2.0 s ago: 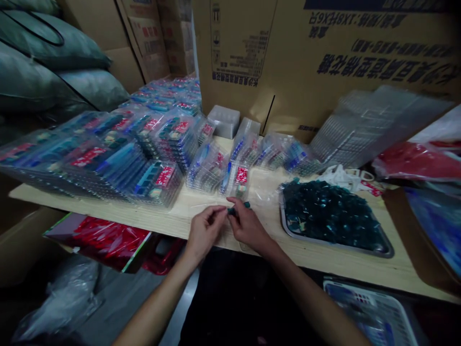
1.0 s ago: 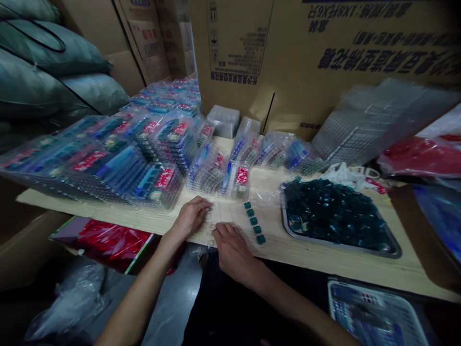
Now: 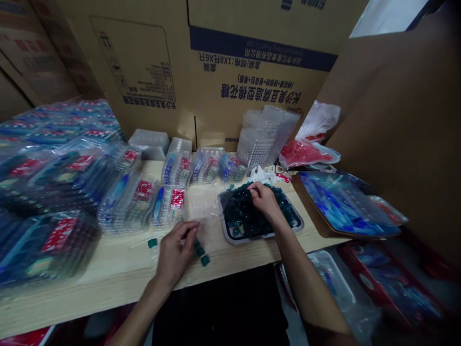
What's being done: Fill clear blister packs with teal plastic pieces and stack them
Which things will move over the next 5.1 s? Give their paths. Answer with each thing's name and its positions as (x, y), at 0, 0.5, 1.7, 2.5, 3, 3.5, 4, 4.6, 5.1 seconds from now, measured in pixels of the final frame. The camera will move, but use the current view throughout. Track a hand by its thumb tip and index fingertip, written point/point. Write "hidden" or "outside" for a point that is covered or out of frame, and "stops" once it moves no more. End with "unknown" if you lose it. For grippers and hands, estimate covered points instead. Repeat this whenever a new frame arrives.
teal plastic piece: (251, 189) (214, 212) (197, 232) (188, 246) hidden hidden hidden (157, 256) (155, 256)
teal plastic piece: hidden hidden hidden hidden hidden (258, 200) (176, 251) stops
left hand: (197, 229)/(201, 224) (214, 216)/(215, 211) (192, 239)/(201, 229) (190, 246)/(190, 239) (150, 259)/(159, 253) (152, 257)/(161, 247) (156, 253)/(163, 248) (155, 261)/(160, 250) (155, 265)/(166, 250)
right hand: (250, 191)/(245, 190) (218, 218)/(212, 210) (203, 237)/(199, 235) (201, 241)/(199, 241) (255, 207)/(255, 200) (256, 202)/(257, 197) (178, 256)/(173, 253) (172, 258)/(168, 256) (173, 258)/(168, 255)

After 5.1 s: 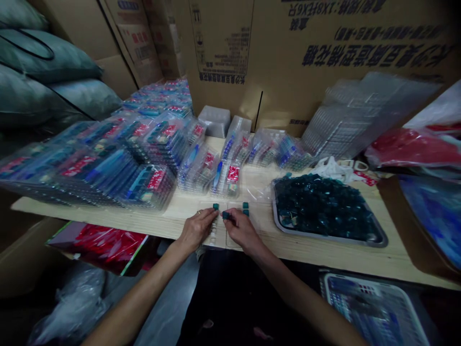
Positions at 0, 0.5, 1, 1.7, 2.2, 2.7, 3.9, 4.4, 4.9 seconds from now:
teal plastic piece: (226, 215) (220, 215) (206, 213) (211, 220) hidden hidden (210, 218) stops
teal plastic piece: hidden hidden hidden hidden (219, 213) (221, 212) hidden (212, 226) (209, 227)
left hand: (211, 220)/(220, 211) (220, 215)/(219, 208) (205, 215)/(206, 208) (209, 222)/(216, 214) (219, 214)/(220, 207) (220, 212)/(219, 211) (208, 222)/(214, 217) (213, 230)/(218, 225) (205, 225)/(211, 220)
right hand: (225, 219)/(221, 216) (224, 223)/(219, 214) (227, 221)/(218, 215) (226, 222)/(220, 219) (228, 220)/(224, 207) (223, 219)/(221, 210) (270, 206)/(263, 203) unknown

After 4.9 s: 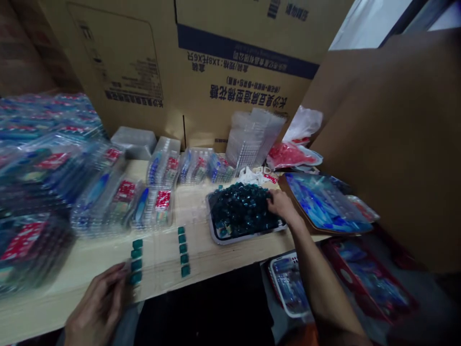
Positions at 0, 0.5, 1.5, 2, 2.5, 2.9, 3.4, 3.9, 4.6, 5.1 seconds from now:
clear blister strip with five teal pieces: (184, 250) (184, 250) (184, 250) (184, 250) (184, 250) (184, 250) (182, 251) (187, 263) (188, 189) (158, 222)
teal plastic piece: hidden hidden (177, 231) (146, 240) (128, 299) (125, 297) (119, 304) (119, 304) hidden hidden
left hand: (121, 285)/(130, 273) (162, 280)/(175, 275) (183, 235)/(179, 230) (154, 243)/(151, 230) (127, 300)/(139, 293) (125, 301)/(133, 291) (124, 319)/(131, 287) (91, 295)/(105, 270) (155, 248)/(164, 227) (143, 222)/(135, 219)
right hand: (267, 199)/(264, 193) (262, 199)/(261, 197) (181, 233)/(178, 228) (149, 238)/(152, 243) (188, 250)/(180, 249) (205, 238)/(197, 236) (193, 292)/(170, 271) (205, 290)/(178, 288) (184, 192)/(183, 183) (163, 231)/(166, 221)

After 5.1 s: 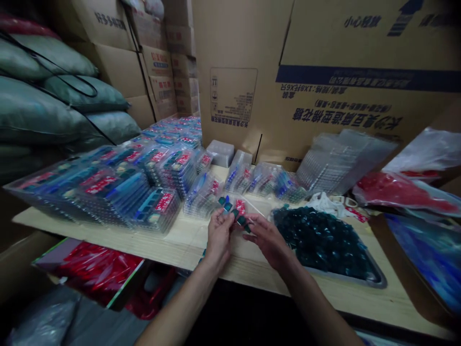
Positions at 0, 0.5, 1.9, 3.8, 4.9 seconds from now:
clear blister strip: (203, 256) hidden (207, 254) (234, 208) hidden
blister pack with blue pen and red packet: (235, 209) (237, 208) (263, 274) (251, 267) (195, 268)
blister pack with blue pen and red packet: hidden hidden (235, 213) (237, 208) (194, 260)
left hand: (235, 211)/(224, 207) (230, 214)/(228, 204) (200, 293)/(206, 252) unknown
right hand: (250, 223)/(248, 216) (247, 211)/(248, 197) (269, 258)/(264, 246) (246, 203)/(244, 199) (208, 262)/(212, 237)

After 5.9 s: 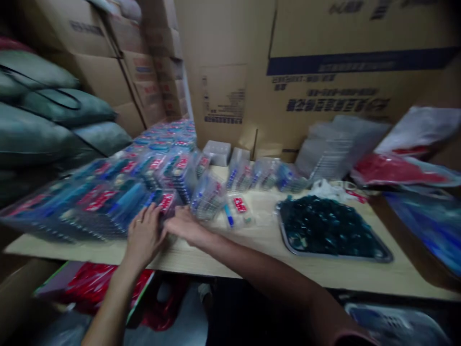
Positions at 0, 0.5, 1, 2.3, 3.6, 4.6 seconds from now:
left hand: (170, 224)/(166, 209) (236, 232)/(238, 221) (241, 225)/(247, 212) (292, 217)/(297, 214) (265, 228)/(271, 230) (274, 237)/(281, 237)
right hand: (165, 217)/(171, 212) (268, 234)/(260, 212) (287, 221)/(277, 203) (337, 221)/(333, 217) (274, 241)/(270, 234) (321, 227)/(318, 222)

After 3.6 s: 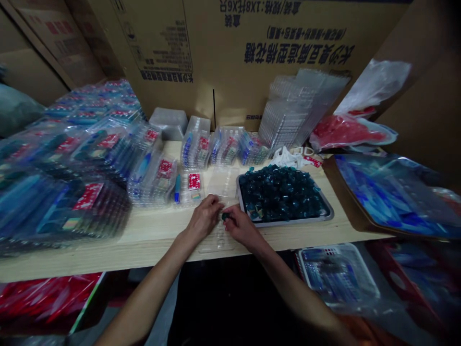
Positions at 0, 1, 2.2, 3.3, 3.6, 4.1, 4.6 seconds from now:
teal plastic piece: (225, 216) hidden (209, 207) stops
teal plastic piece: hidden hidden (221, 219) (213, 214) stops
left hand: (218, 209)/(226, 209) (226, 217)/(233, 216) (219, 225)/(217, 210) (217, 223)/(218, 220) (211, 215)/(211, 210) (211, 217)/(208, 213) (210, 218)/(209, 215)
right hand: (227, 221)/(223, 214) (271, 199)/(270, 195) (224, 221)/(221, 213) (224, 231)/(223, 229) (225, 230)/(221, 226) (216, 232)/(207, 218) (225, 236)/(210, 221)

